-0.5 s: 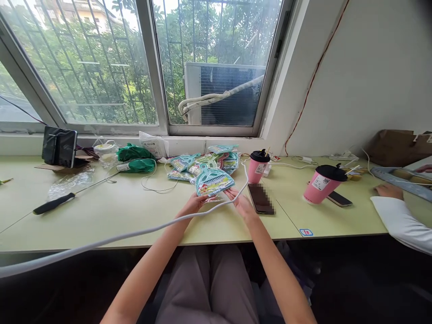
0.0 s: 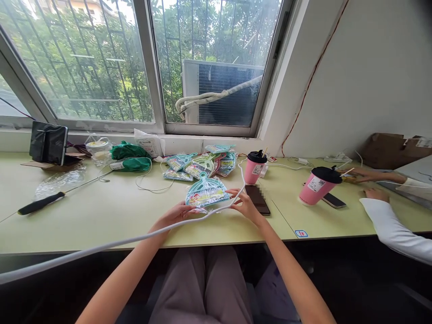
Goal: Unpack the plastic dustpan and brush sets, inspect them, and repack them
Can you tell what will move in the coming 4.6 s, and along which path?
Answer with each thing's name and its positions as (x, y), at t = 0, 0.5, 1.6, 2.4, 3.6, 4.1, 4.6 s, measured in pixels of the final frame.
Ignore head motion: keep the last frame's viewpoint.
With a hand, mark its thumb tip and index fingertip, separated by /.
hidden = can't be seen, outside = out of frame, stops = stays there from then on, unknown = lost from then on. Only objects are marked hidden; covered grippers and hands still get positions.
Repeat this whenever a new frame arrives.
left hand: (197, 207)/(196, 203) (196, 209)/(197, 204) (200, 212)/(204, 203) (201, 208)/(203, 200) (199, 202)/(200, 200) (198, 198)/(200, 200) (194, 200)/(191, 198)
right hand: (228, 206)/(226, 192) (226, 210)/(225, 197) (226, 199)/(226, 200) (228, 199)/(229, 195) (230, 196)/(229, 195) (233, 196)/(229, 195) (226, 200)/(223, 197)

